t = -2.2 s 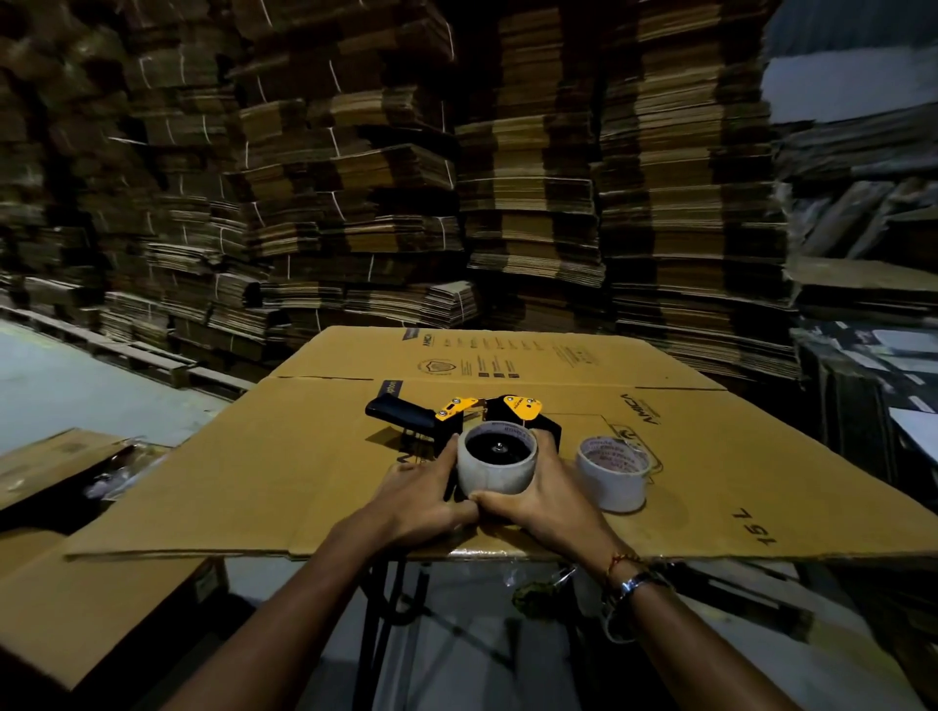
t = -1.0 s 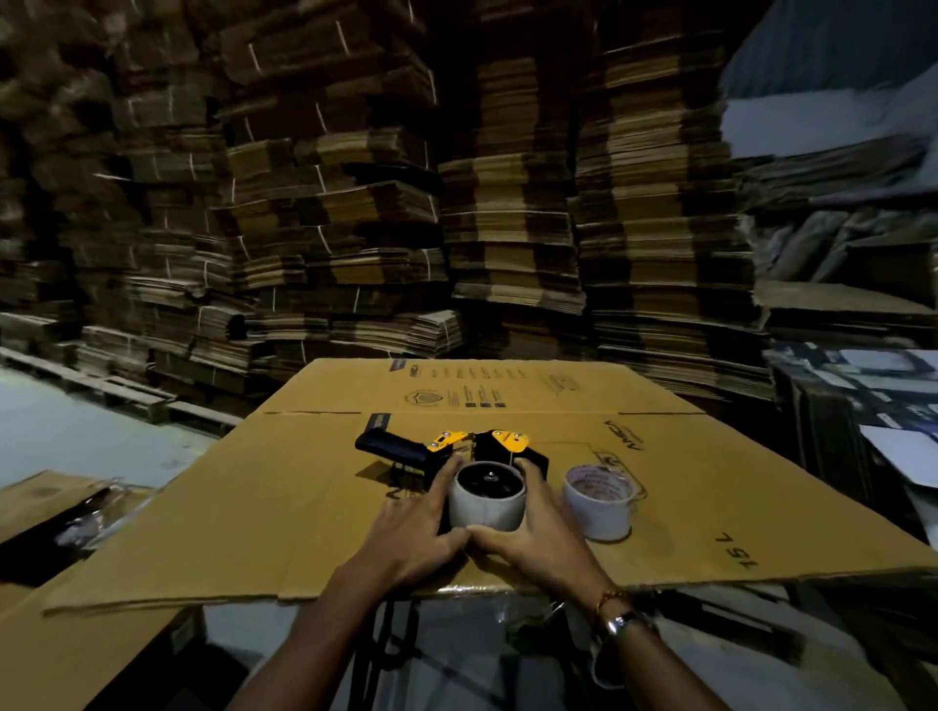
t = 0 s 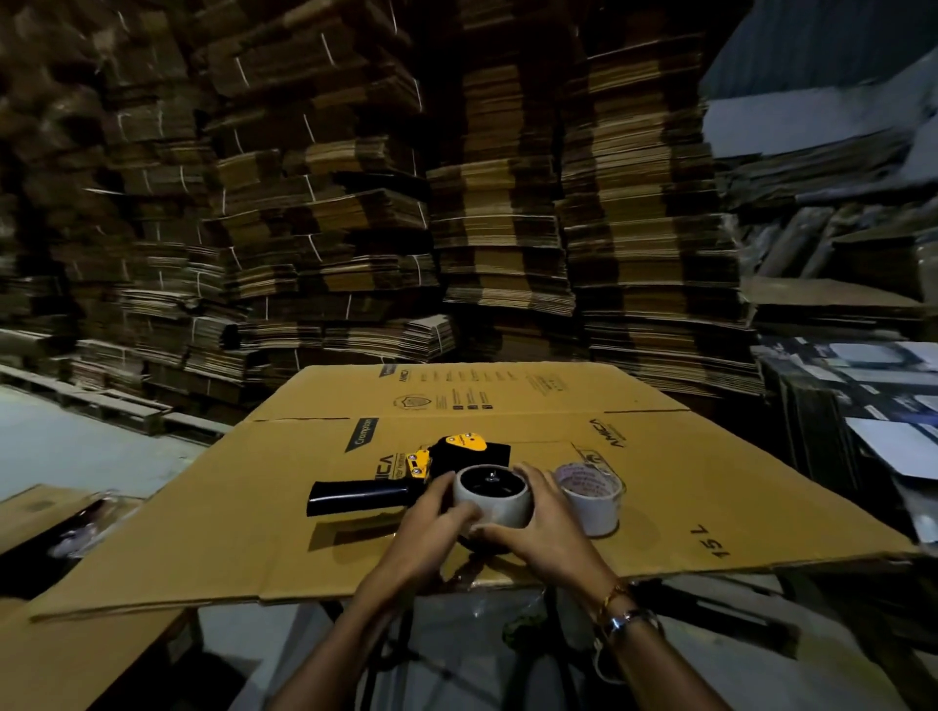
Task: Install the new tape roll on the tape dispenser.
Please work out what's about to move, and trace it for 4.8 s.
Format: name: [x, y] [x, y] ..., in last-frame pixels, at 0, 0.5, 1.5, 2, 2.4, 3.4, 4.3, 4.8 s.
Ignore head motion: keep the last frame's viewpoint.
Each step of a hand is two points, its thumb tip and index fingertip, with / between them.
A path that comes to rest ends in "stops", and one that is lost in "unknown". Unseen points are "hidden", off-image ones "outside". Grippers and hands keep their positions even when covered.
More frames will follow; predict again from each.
full roll of clear tape: [491, 495] [482, 511] [476, 511] [477, 509] [477, 507] [479, 504] stops
left hand: [484, 500]/[474, 470] [447, 455]/[465, 464] [508, 521]/[464, 448] [490, 526]/[459, 448] [503, 529]/[446, 449] [498, 532]/[445, 458] [492, 529]/[453, 457] [463, 521]/[448, 457]
right hand: [474, 528]/[501, 465] [478, 527]/[501, 481] [502, 458]/[480, 478] [501, 459]/[498, 490] [506, 473]/[511, 492] [515, 468]/[504, 483] [531, 479]/[516, 499] [525, 506]/[507, 469]

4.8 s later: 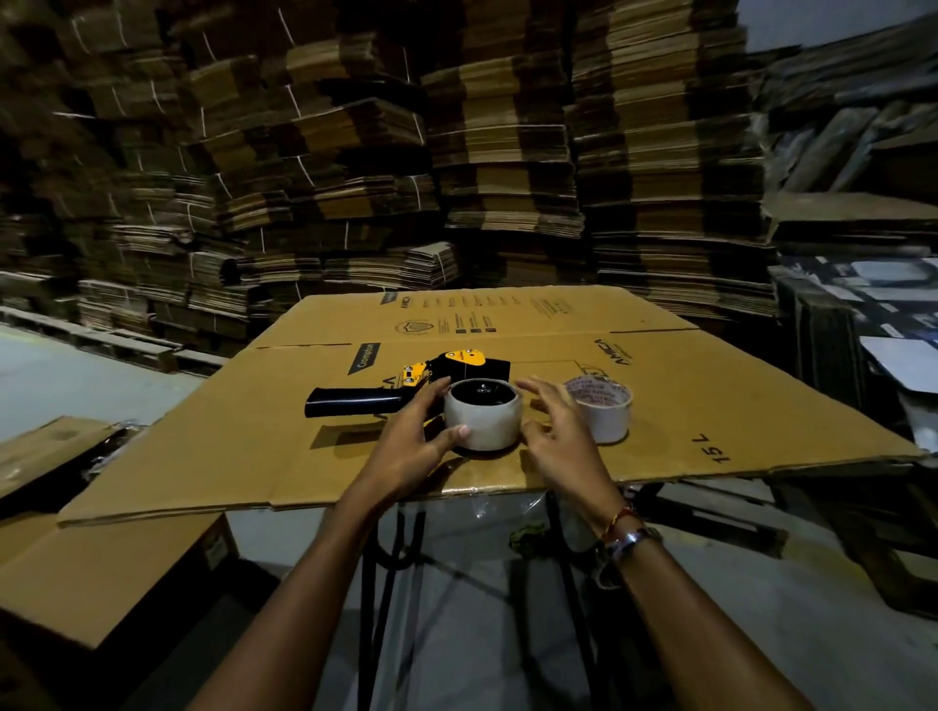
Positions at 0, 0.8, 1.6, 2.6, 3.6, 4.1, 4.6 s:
left hand: [465, 433]/[449, 374] [465, 431]/[455, 430] [469, 417]/[446, 415] [472, 415]/[463, 395] [464, 417]/[462, 397] [454, 410]/[460, 397] [475, 429]/[469, 398]
right hand: [527, 419]/[509, 383] [497, 426]/[486, 400] stops

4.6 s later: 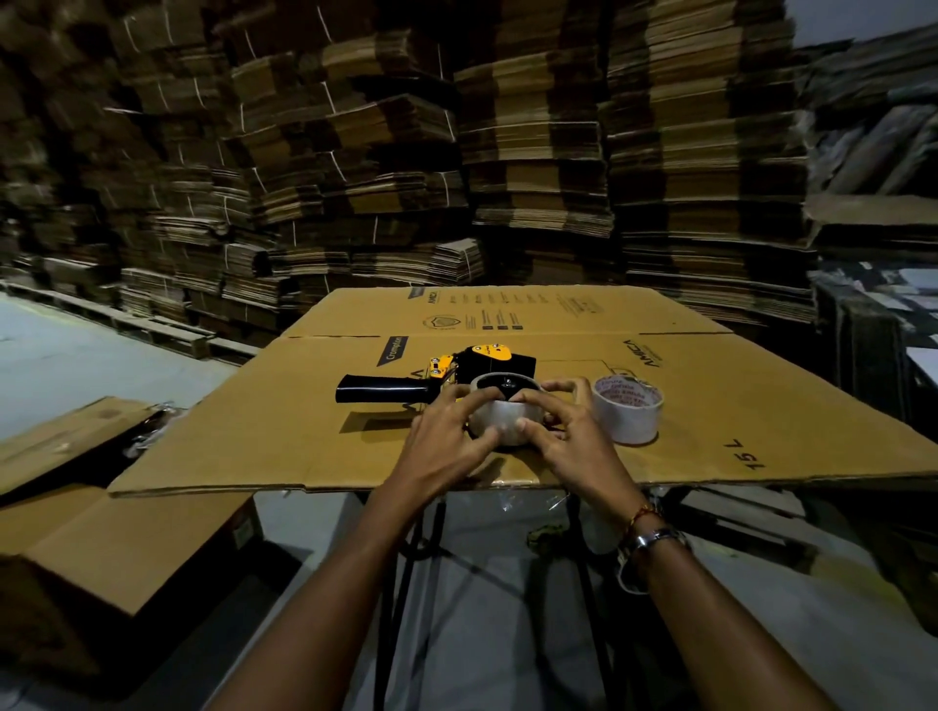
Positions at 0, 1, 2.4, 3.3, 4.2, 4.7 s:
black and yellow tape dispenser: [450, 375] [450, 374] [449, 374] [471, 402] [502, 415] [525, 416]
full roll of clear tape: [504, 405] [505, 404] [504, 403] [523, 392] [512, 382] [506, 381]
left hand: [506, 423]/[498, 393] [485, 415]/[476, 415] [473, 422]/[474, 426] [474, 426]/[470, 401] [481, 372]/[487, 359] [490, 384]/[495, 377]
right hand: [519, 420]/[514, 395] [512, 417]/[510, 397] [499, 423]/[509, 400] [516, 411]/[525, 386] [495, 432]/[517, 370] [583, 439]/[547, 379]

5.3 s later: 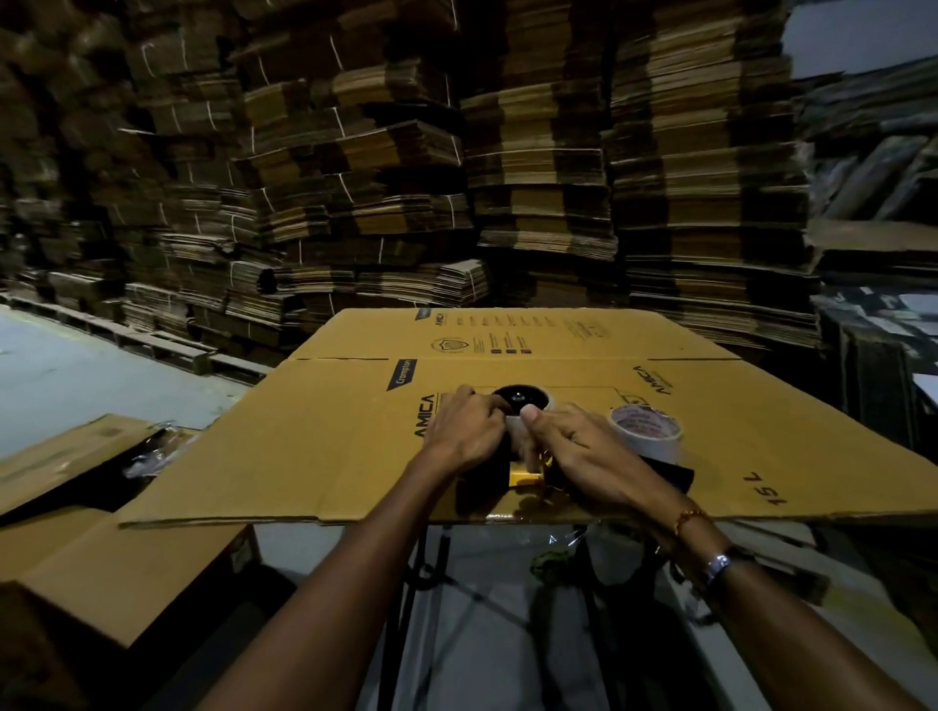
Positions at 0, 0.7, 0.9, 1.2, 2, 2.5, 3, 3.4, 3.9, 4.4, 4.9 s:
full roll of clear tape: [520, 408] [511, 406] [501, 406] [501, 408] [512, 414] stops
left hand: [497, 407]/[506, 403] [499, 412]/[502, 412] [500, 415]/[502, 425] [499, 418]/[500, 436] [496, 414]/[497, 408] [498, 413]/[501, 401] [515, 494]/[501, 489] [530, 516]/[516, 509] [507, 509]/[507, 516] [511, 501]/[501, 515] [517, 512]/[511, 519]
right hand: [525, 406]/[527, 467] [512, 432]/[527, 422] [520, 423]/[528, 421] [518, 423]/[526, 428] [524, 446]/[534, 446] [529, 481]/[545, 495] [527, 489]/[545, 505] [519, 487]/[539, 508] [511, 481]/[542, 503] [536, 458]/[535, 451] [520, 484]/[517, 480]

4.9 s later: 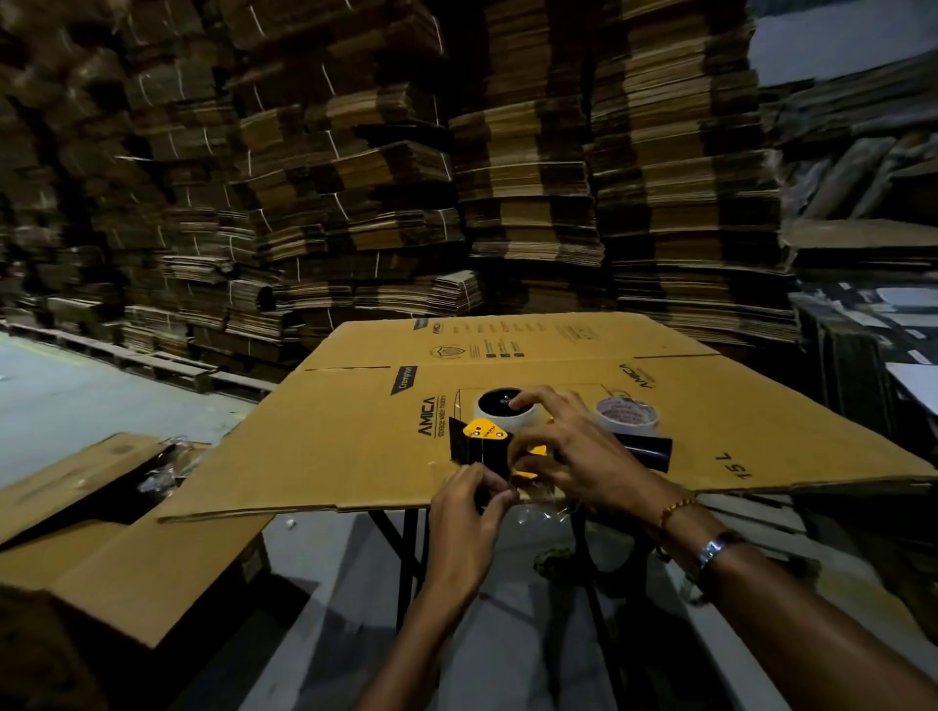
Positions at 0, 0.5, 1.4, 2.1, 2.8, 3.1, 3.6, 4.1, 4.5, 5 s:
black and yellow tape dispenser: [525, 459] [526, 457] [527, 456] [526, 454] [527, 454] [527, 454] [526, 456] [528, 454] [518, 455] [513, 435]
left hand: [512, 493]/[507, 497] [499, 476]/[500, 485] [497, 485]/[497, 497] [474, 480]/[466, 495] [456, 451]/[453, 456] [465, 460]/[458, 468] [466, 476]/[457, 482] [458, 461]/[453, 469] [454, 460]/[450, 467] [450, 450]/[450, 449]
right hand: [513, 466]/[511, 463] [507, 459]/[496, 453] [582, 465]/[555, 396] [586, 452]/[555, 392] [581, 448]/[555, 392] [582, 454]/[550, 393] [583, 459]/[550, 392] [574, 465]/[542, 398] [527, 466]/[515, 436] [538, 405]/[552, 423]

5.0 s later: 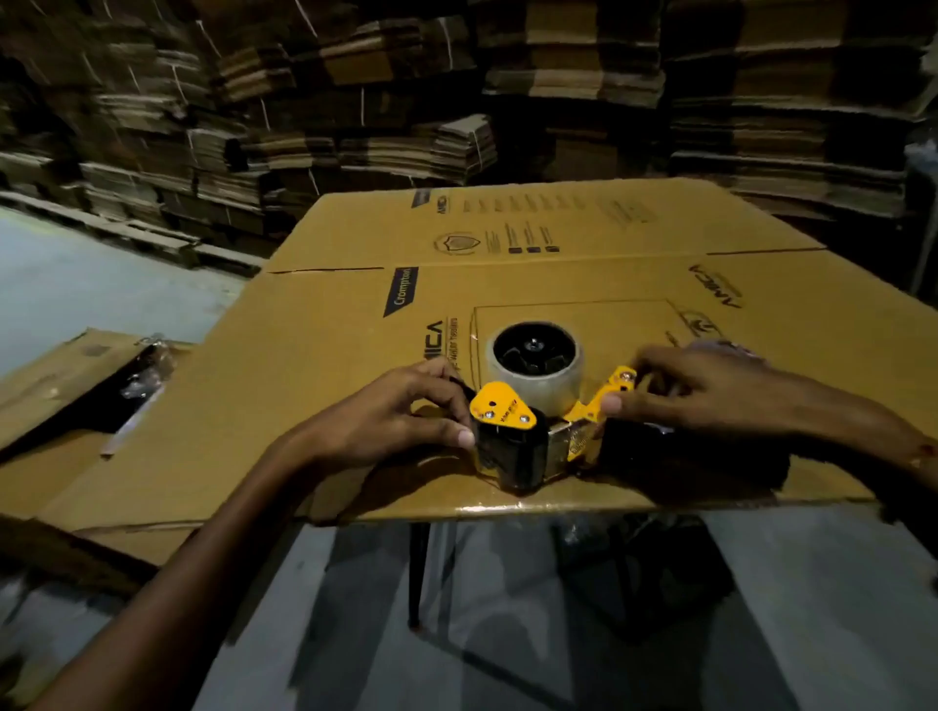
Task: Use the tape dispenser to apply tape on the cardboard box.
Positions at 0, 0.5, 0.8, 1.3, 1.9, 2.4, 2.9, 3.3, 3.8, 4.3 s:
black and yellow tape dispenser: [564, 425] [563, 388] [560, 393] [553, 392] [562, 375] [537, 477] [529, 540] [535, 558] [531, 591] [561, 673]
full roll of clear tape: [535, 364] [560, 318] [558, 323] [558, 327] [599, 295] [577, 417] [565, 472] [558, 504] [529, 567] [588, 707]
left hand: [470, 440]/[470, 442] [459, 400]/[446, 382] [440, 397]/[452, 390] [441, 389]/[453, 411] [468, 377]/[477, 375] [489, 408]/[502, 395] [497, 446]/[504, 437] [492, 461]/[509, 459] [503, 449]/[523, 423] [522, 450]/[537, 405]
right hand: [611, 392]/[619, 395] [598, 351]/[617, 424] [601, 341]/[607, 426] [588, 350]/[595, 441] [568, 370]/[601, 378] [530, 552]/[587, 551] [537, 656]/[585, 640] [548, 694]/[600, 663] [525, 707]/outside outside

